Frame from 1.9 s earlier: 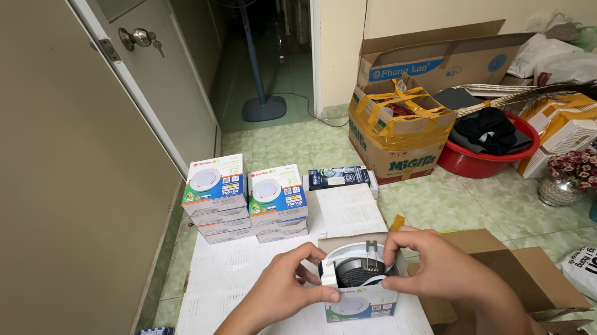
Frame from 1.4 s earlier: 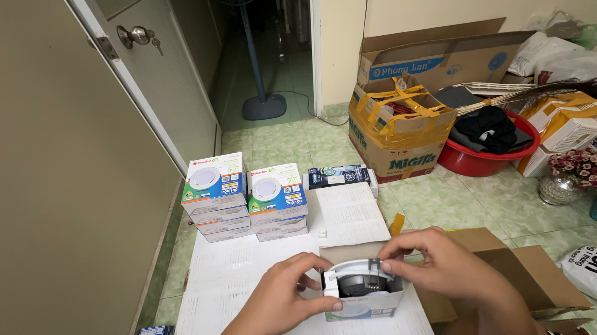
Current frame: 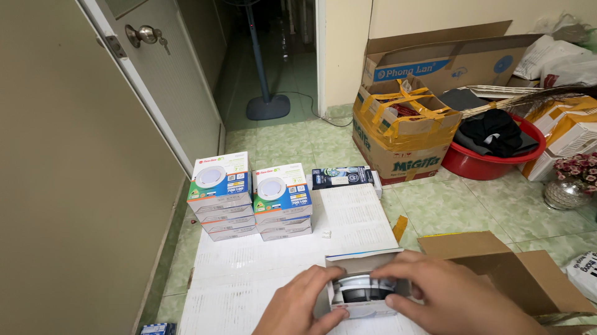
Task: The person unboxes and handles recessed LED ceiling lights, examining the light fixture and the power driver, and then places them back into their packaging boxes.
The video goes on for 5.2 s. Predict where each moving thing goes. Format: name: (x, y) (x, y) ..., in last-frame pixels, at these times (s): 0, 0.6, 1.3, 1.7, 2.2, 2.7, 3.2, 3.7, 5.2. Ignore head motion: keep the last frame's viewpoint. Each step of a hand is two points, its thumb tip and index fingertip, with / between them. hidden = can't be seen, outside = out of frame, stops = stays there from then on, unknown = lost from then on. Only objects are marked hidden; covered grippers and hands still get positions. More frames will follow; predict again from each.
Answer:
single LED downlight box: (364, 292) (363, 289) (288, 246) (283, 253) (285, 254) (269, 230) stops
round recessed LED light: (364, 288) (363, 283) (288, 236) (282, 242) (283, 243) hidden hidden hidden (268, 235)
small white wire connector: (326, 234) (326, 234) (326, 234) (326, 234) (329, 237) (313, 222) (303, 242) (303, 244) (298, 248)
left hand: (345, 312)/(343, 274) (356, 314)/(348, 274) (281, 261)/(273, 229) (274, 267)/(269, 237) (278, 271)/(258, 237) (294, 247)/(292, 245) (301, 252)/(303, 234) (300, 256)/(295, 230) (297, 260)/(294, 236)
right hand: (388, 300)/(370, 279) (394, 290)/(367, 272) (363, 237)/(355, 226) (330, 241)/(322, 220) (330, 244)/(326, 235) (315, 236)/(313, 211) (309, 255)/(307, 229) (314, 257)/(310, 236) (306, 260)/(299, 235)

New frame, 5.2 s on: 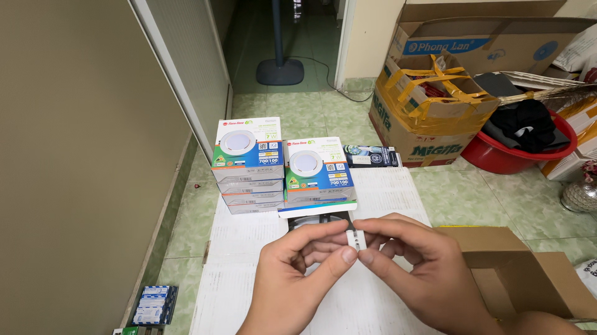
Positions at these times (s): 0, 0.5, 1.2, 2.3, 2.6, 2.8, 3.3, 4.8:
right hand: (361, 255)/(353, 224) (365, 253)/(355, 236) (362, 256)/(353, 226) (361, 256)/(355, 227) (353, 259)/(354, 230) (354, 259)/(357, 230) (354, 262)/(354, 242) (350, 259)/(351, 234)

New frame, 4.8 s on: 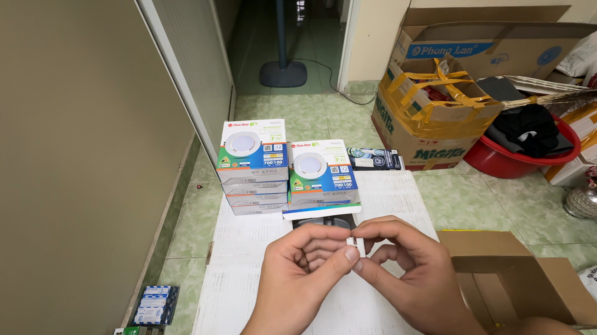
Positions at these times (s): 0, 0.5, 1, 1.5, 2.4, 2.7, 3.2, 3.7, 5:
single LED downlight box: (322, 216) (322, 216) (322, 216) (322, 216) (322, 216) (322, 216) (323, 239) stops
small white wire connector: (355, 246) (359, 246) (358, 245) (357, 245) (355, 245) (359, 248) (356, 224) (334, 231) hidden
left hand: (357, 253)/(351, 236) (354, 252)/(346, 231) (357, 254)/(349, 233) (353, 250)/(349, 235) (357, 253)/(348, 233) (361, 260)/(353, 233) (312, 226)/(305, 235) (302, 221)/(315, 211) (308, 242)/(318, 223)
right hand: (355, 260)/(356, 236) (357, 261)/(358, 237) (356, 259)/(356, 235) (356, 259)/(360, 236) (361, 262)/(357, 239) (368, 258)/(368, 249) (361, 229)/(363, 225) (340, 239)/(338, 235) (355, 232)/(349, 225)

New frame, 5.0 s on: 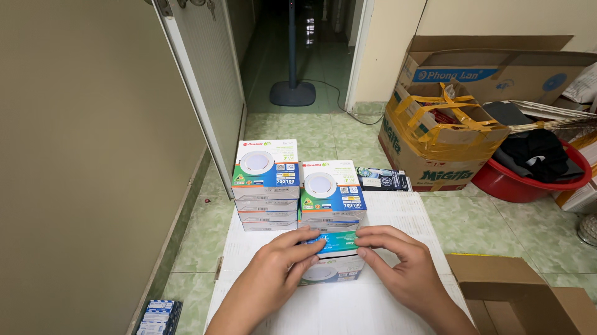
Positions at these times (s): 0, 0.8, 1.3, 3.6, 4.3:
single LED downlight box: (331, 257) (333, 256) (371, 206) (455, 304) outside
short stack of LED downlight boxes: (332, 195) (332, 195) (332, 195) (386, 259) outside
left hand: (314, 260)/(325, 242) (306, 287)/(294, 253) (321, 241)/(313, 218) (412, 323)/(352, 263) outside
right hand: (360, 252)/(355, 244) (356, 282)/(358, 236) (399, 208)/(390, 206) unknown

